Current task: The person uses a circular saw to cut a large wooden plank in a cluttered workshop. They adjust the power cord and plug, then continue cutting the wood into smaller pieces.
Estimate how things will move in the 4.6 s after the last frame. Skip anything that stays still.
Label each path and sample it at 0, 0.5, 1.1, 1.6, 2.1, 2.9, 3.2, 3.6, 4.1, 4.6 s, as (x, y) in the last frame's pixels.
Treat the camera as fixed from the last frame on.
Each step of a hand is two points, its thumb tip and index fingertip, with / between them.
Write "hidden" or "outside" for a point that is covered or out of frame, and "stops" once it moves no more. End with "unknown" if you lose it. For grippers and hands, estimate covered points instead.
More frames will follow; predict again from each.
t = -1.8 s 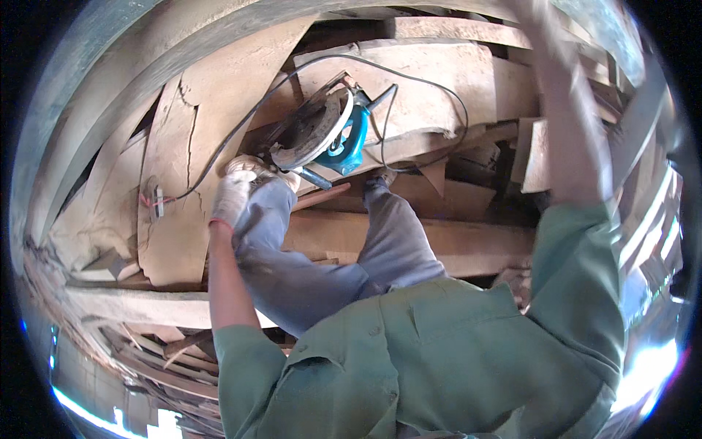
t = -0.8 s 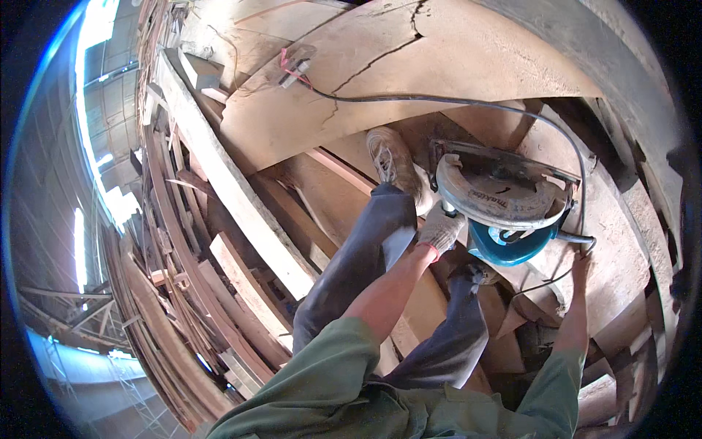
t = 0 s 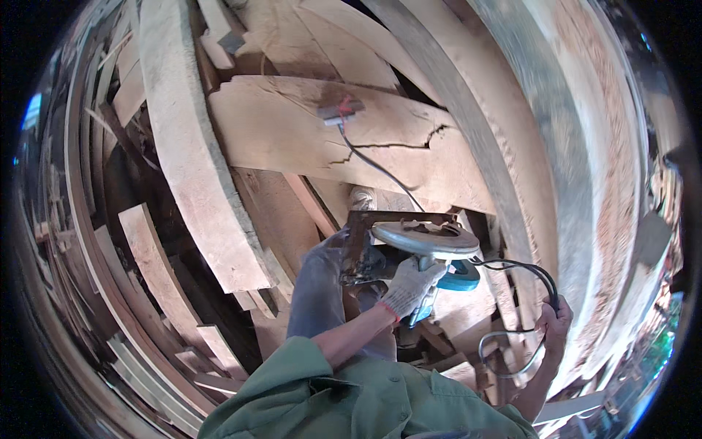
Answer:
teal circular saw: (415, 255) (236, 247) (308, 328) (337, 312) (327, 305) (249, 328) (108, 320) (64, 230) hidden hidden
black power cord with plug block: (532, 280) (337, 99) (345, 132) (338, 130) (342, 131) (320, 50) outside outside outside hidden
left hand: (445, 267)/(438, 272) (266, 269)/(265, 270) (295, 359)/(308, 363) (331, 341)/(339, 340) (321, 330)/(335, 333) (265, 361)/(287, 370) (131, 386)/(155, 410) (50, 263)/(53, 275) unknown
right hand: (544, 302)/(544, 301) (387, 76)/(373, 62) (319, 106)/(322, 99) (319, 107)/(322, 103) (321, 105)/(322, 99) (306, 15)/(313, 7) outside unknown

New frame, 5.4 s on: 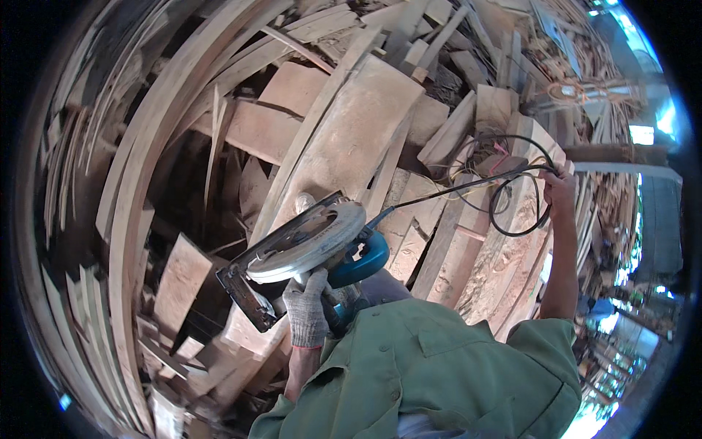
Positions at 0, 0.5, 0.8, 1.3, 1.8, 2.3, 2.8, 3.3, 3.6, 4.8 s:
teal circular saw: (309, 255) (264, 130) (316, 69) (415, 4) outside outside (489, 31) (466, 71) (458, 81) (442, 75)
black power cord with plug block: (507, 184) (485, 194) (461, 167) (500, 158) (503, 150) (495, 122) (476, 126) (483, 119) stops
left hand: (320, 272)/(325, 282) (261, 162)/(260, 169) (292, 93)/(288, 104) (377, 13)/(372, 20) outside outside (478, 36)/(474, 37) (463, 80)/(456, 81) (455, 89)/(447, 88) (439, 66)/(429, 70)
right hand: (544, 170)/(546, 169) (537, 178)/(542, 182) (523, 145)/(528, 150) (551, 131)/(554, 136) (560, 117)/(559, 123) (549, 91)/(545, 95) (514, 108)/(512, 110) (531, 134)/(534, 134) (536, 136)/(536, 138) (528, 162)/(528, 160)

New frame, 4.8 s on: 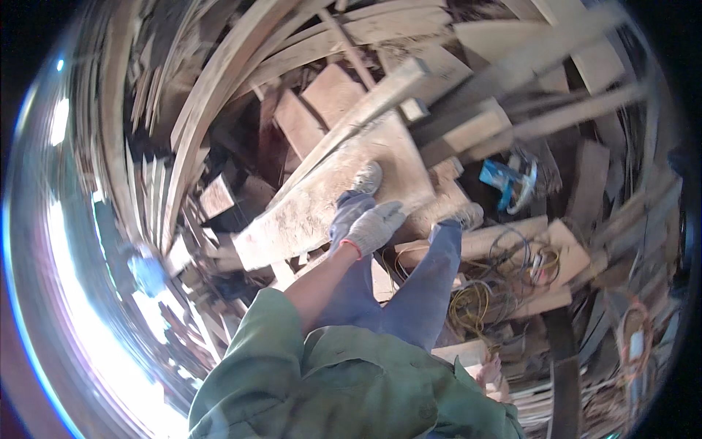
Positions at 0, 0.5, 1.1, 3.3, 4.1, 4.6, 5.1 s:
left hand: (399, 219)/(396, 209) (307, 294)/(313, 295) (307, 280)/(317, 278) unknown
right hand: (487, 354)/(495, 352) (508, 209)/(509, 210) (253, 113)/(267, 101) (200, 109)/(192, 112) (199, 107)/(190, 108) (204, 106)/(195, 109) (205, 109)/(196, 111)

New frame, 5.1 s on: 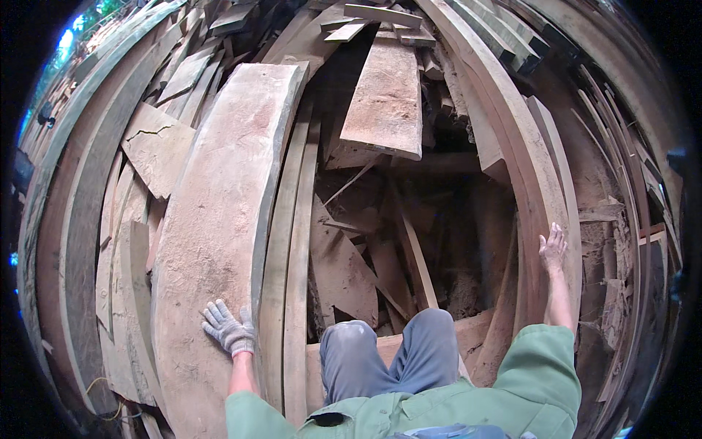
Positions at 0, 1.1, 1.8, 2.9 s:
left hand: (243, 312)/(217, 303) (241, 310)/(215, 301) (244, 309)/(217, 302) outside
right hand: (542, 237)/(555, 223) (541, 236)/(555, 221) (541, 237)/(554, 221) (510, 385)/(507, 382)

